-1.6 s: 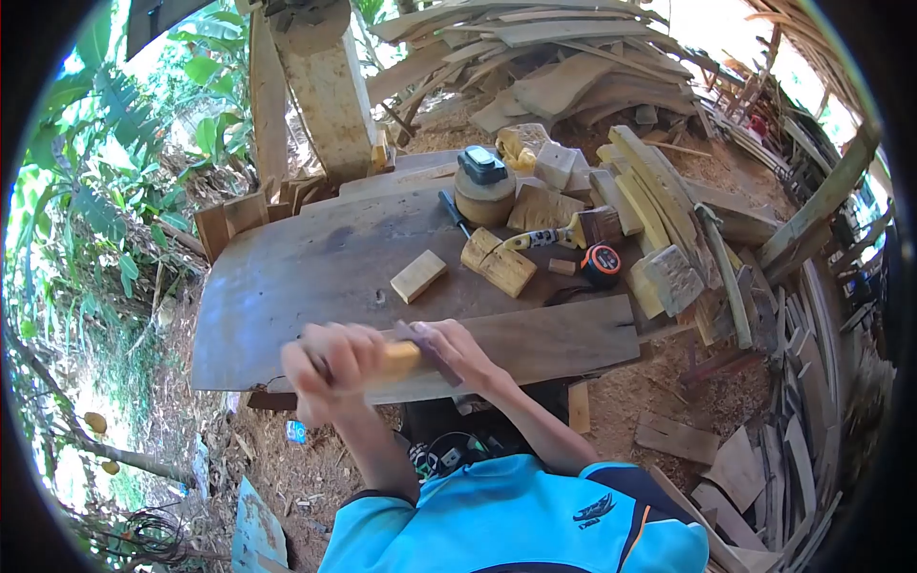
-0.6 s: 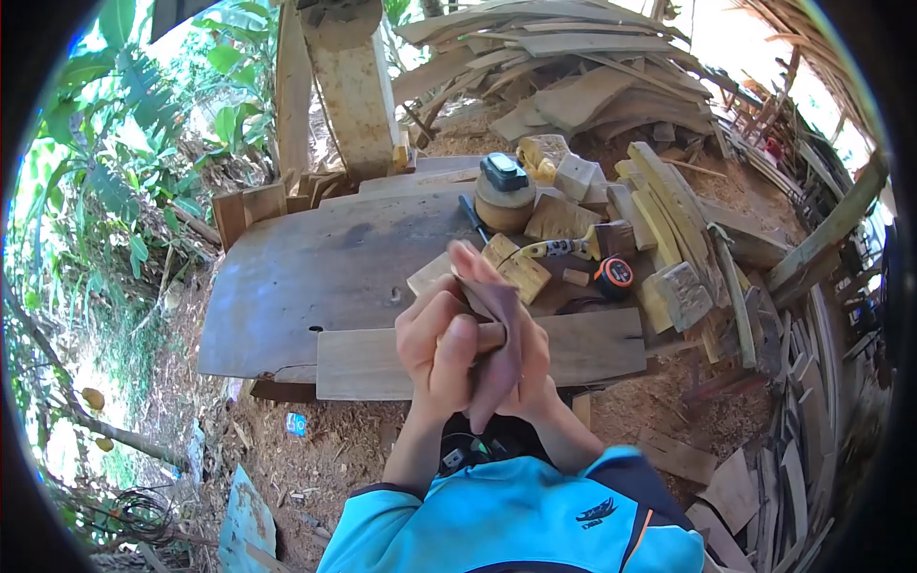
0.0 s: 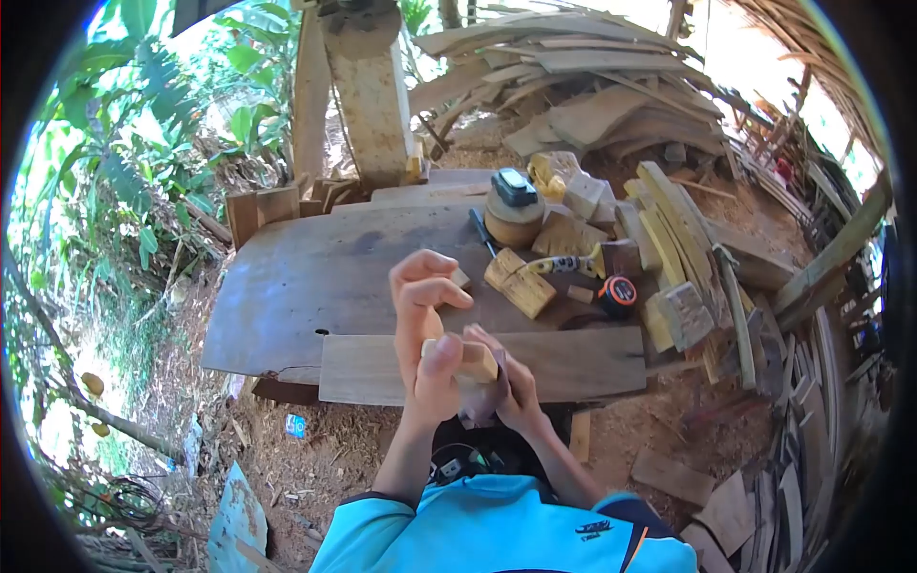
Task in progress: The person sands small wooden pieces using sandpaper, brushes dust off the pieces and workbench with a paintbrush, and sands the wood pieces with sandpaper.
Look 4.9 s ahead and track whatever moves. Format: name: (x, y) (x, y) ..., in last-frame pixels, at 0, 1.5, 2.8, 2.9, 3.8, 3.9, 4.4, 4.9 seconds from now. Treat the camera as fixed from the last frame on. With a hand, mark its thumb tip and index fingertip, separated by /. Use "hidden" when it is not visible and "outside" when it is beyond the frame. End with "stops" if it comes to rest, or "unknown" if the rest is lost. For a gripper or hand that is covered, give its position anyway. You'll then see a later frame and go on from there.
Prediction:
long slim wooden piece with a middle seam: (470, 364) (409, 362) (540, 345) (478, 333) (484, 359) (479, 366) (451, 364) (444, 356)
sheet of sandpaper: (484, 390) (448, 382) (494, 342) (480, 341) (500, 369) (502, 378) (505, 374) (480, 371)
left hand: (461, 342)/(463, 304) (374, 350)/(390, 339) (444, 347)/(467, 265) (414, 333)/(427, 242) (487, 362)/(516, 316) (479, 371)/(514, 333) (417, 318)/(441, 313) (414, 317)/(435, 328)
right hand: (488, 368)/(472, 339) (441, 373)/(425, 326) (476, 324)/(449, 266) (463, 339)/(447, 301) (499, 341)/(481, 341) (502, 333)/(477, 338) (504, 348)/(486, 346) (487, 369)/(483, 347)

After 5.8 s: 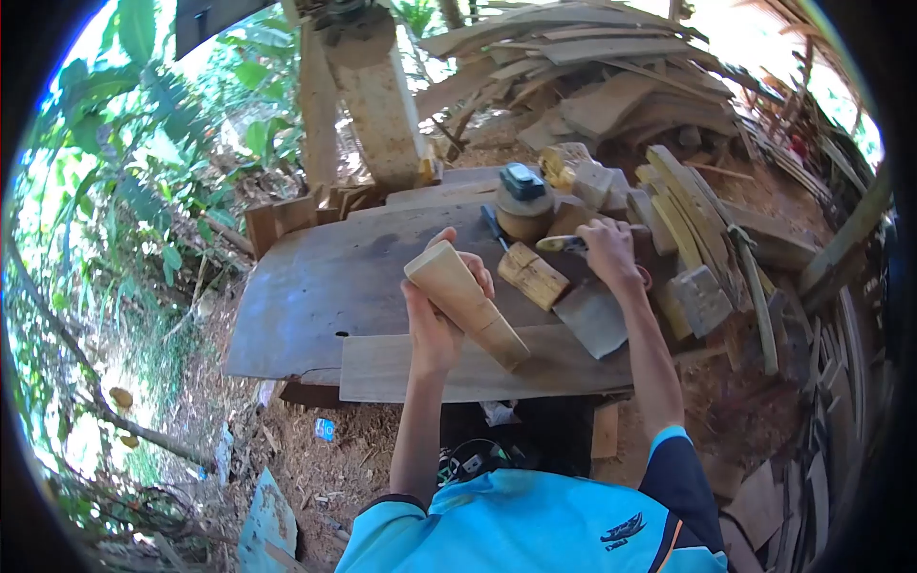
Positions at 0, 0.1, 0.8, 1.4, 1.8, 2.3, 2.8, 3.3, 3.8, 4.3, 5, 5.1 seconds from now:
long slim wooden piece with a middle seam: (467, 305) (449, 298) (445, 295) (440, 282) (446, 271) (458, 266) (449, 271) (460, 267) (462, 278) (487, 275) (425, 331) (446, 336)
yellow-handled paintbrush: (580, 242) (595, 231) (538, 314) (510, 383) (498, 363) (495, 352) (518, 375) (503, 345) (524, 295) (531, 383) (512, 481) (514, 455)
left hand: (396, 283)/(449, 229) (384, 273)/(436, 225) (389, 257)/(434, 227) (386, 257)/(436, 234) (414, 264)/(451, 242) (422, 236)/(465, 240) (405, 229)/(454, 227) (407, 238)/(453, 230) (422, 257)/(472, 251) (458, 273)/(498, 281) (402, 315)/(436, 304) (437, 326)/(460, 315)
right hand: (592, 244)/(583, 234) (594, 230)/(599, 225) (551, 366)/(541, 360) (541, 412)/(524, 406) (528, 392)/(515, 387) (533, 385)/(515, 378) (546, 399)/(525, 394) (534, 375)/(519, 366) (553, 332)/(540, 326) (563, 404)/(546, 397) (547, 486)/(523, 490) (554, 475)/(525, 468)

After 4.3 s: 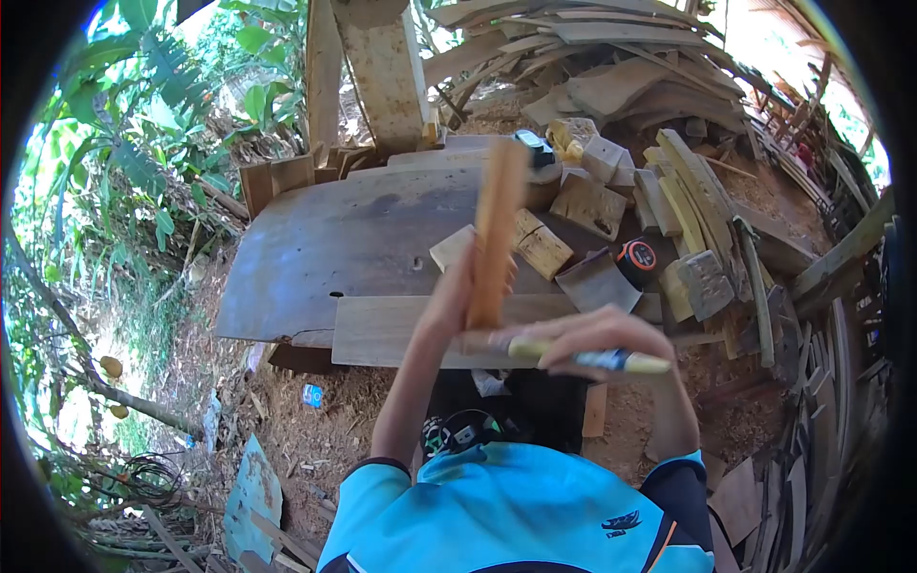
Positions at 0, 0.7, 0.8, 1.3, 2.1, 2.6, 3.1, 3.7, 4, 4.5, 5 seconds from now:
long slim wooden piece with a middle seam: (494, 236) (428, 290) (450, 297) (414, 306) (410, 313) (486, 337) (459, 322) (479, 332) (462, 340) (490, 346) (491, 347)
yellow-handled paintbrush: (537, 350) (512, 454) (517, 426) (548, 411) (482, 459) (528, 388) (494, 375) (530, 344) (543, 380) (637, 269) (603, 248)
left hand: (465, 233)/(505, 244) (405, 272)/(440, 263) (442, 285)/(465, 276) (397, 302)/(419, 305) (401, 317)/(423, 293) (471, 341)/(496, 313) (438, 309)/(461, 297) (464, 316)/(485, 313) (452, 332)/(473, 323) (463, 379)/(471, 342) (465, 381)/(474, 344)
right hand: (569, 374)/(553, 365) (550, 459)/(526, 463) (559, 447)/(530, 439) (580, 424)/(576, 414) (513, 478)/(474, 470) (561, 420)/(545, 405) (526, 410)/(511, 401) (553, 371)/(546, 360) (578, 408)/(571, 390) (648, 220)/(647, 232) (625, 227)/(627, 244)

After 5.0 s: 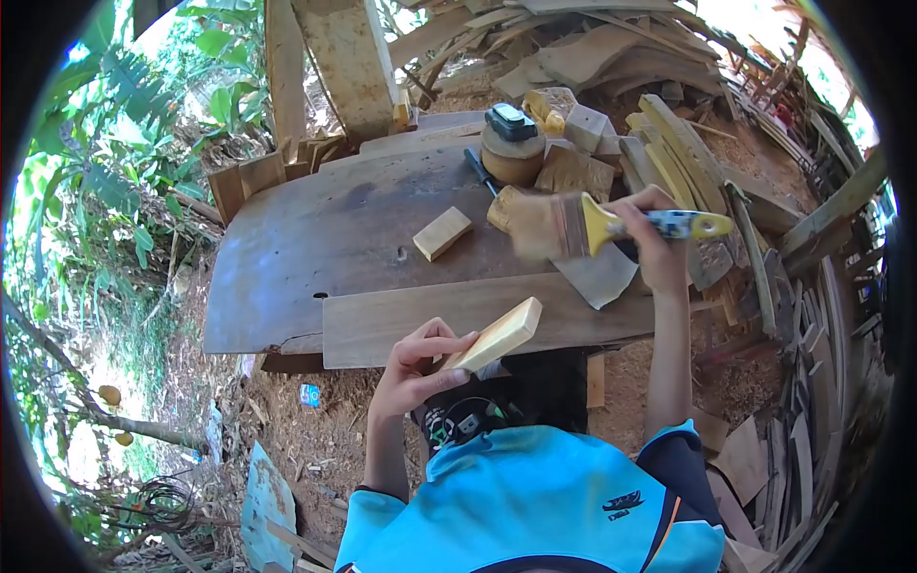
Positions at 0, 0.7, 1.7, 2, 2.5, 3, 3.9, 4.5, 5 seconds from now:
long slim wooden piece with a middle seam: (491, 341) (444, 317) (511, 321) (503, 347) (379, 337) (327, 439) (276, 406) (220, 359) (220, 357)
yellow-handled paintbrush: (602, 225) (529, 437) (548, 417) (610, 297) (526, 387) (369, 244) (326, 129) (262, 167) (192, 290)
left hand: (467, 379)/(473, 340) (414, 302)/(451, 291) (491, 293)/(523, 297) (493, 320)/(510, 313) (343, 319)/(361, 285) (293, 439)/(299, 418) (272, 395)/(265, 387) (229, 337)/(229, 344) (229, 333)/(233, 342)
right hand: (624, 202)/(627, 219) (552, 455)/(533, 445) (576, 439)/(565, 426) (615, 339)/(626, 328) (548, 404)/(540, 388) (358, 228)/(365, 223) (314, 146)/(312, 145) (258, 191)/(252, 193) (187, 306)/(184, 300)

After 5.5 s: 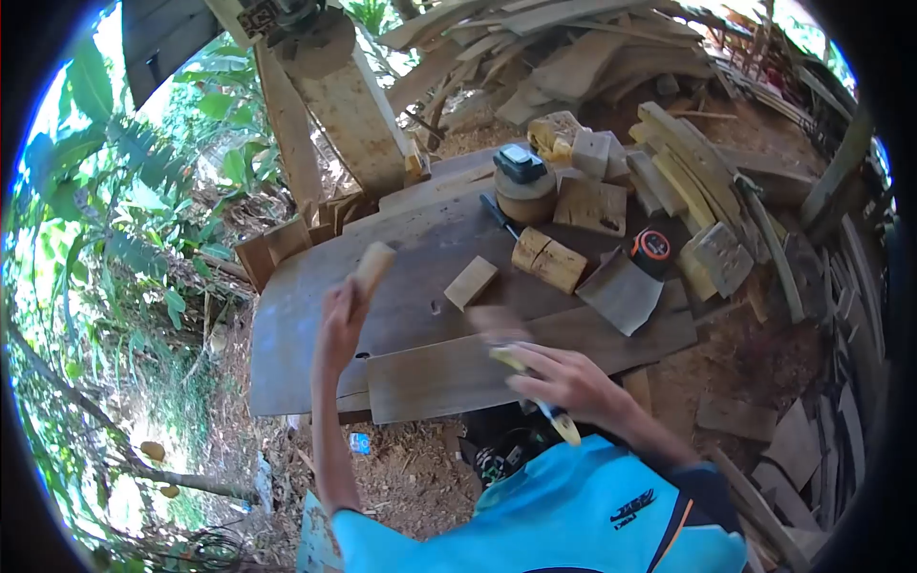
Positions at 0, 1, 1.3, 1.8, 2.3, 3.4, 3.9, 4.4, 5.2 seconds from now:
long slim wooden piece with a middle seam: (367, 276) (440, 250) stops
yellow-handled paintbrush: (513, 358) (590, 376) (593, 381) (612, 374) (588, 355) (633, 304) (593, 385) (568, 451) (587, 318)
flat rectangular wooden piece: (643, 193) (643, 193) (639, 190) (627, 182) (469, 327) (512, 371) (511, 385) (504, 380) (460, 378)
left hand: (362, 305)/(354, 280) (585, 256)/(599, 247) (679, 218)/(679, 195) (623, 189)/(616, 157) (422, 289)/(455, 271) (492, 341)/(528, 331) (500, 345)/(496, 314) (482, 354)/(487, 326) (447, 391)/(397, 348)
right hand: (530, 391)/(519, 379) (611, 400)/(596, 387) (612, 402)/(595, 387) (627, 391)/(634, 368) (596, 387)/(603, 354) (624, 358)/(626, 343) (609, 422)/(608, 409) (592, 474)/(581, 463) (618, 318)/(606, 309)

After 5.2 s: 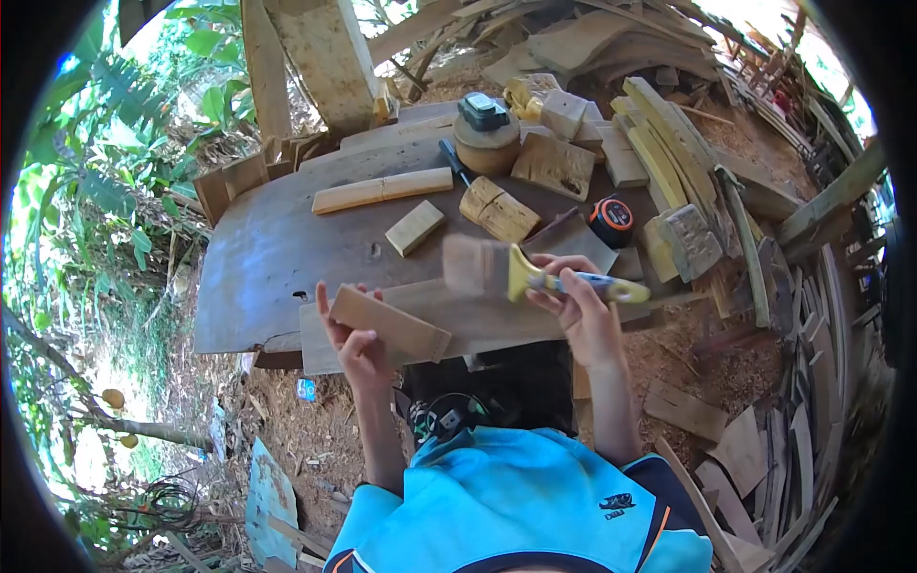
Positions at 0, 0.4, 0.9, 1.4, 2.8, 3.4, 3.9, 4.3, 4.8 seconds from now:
sheet of sandpaper: (573, 241) (573, 241) (573, 241) (569, 254) (604, 290) (599, 291) (605, 220) (613, 228) (587, 303)
yellow-handled paintbrush: (527, 275) (516, 262) (488, 260) (474, 268) stops
flat rectangular wooden piece: (390, 324) (411, 338) (439, 327) (438, 323) (439, 321) (439, 321) (439, 321) (439, 321) (416, 313)
short round wooden log: (499, 211) (499, 211) (499, 211) (499, 211) (537, 187) (517, 196) stops
tiny brown wood offcut: hidden hidden hidden hidden (573, 219) (585, 211) (361, 382) hidden hidden
left hand: (371, 335)/(326, 286) (409, 353)/(363, 300) (435, 352)/(415, 309) (434, 351)/(415, 307) (531, 214)/(544, 164) (575, 221)/(584, 205) (359, 398)/(365, 371) (392, 362)/(369, 326) (399, 343)/(375, 307)
right hand: (560, 279)/(548, 267) (582, 279)/(593, 264) (526, 314)/(529, 296) (559, 296)/(572, 264) (630, 319)/(628, 306) (626, 322)/(625, 309) (618, 232)/(623, 207) (622, 264)/(627, 252) (593, 328)/(598, 310)

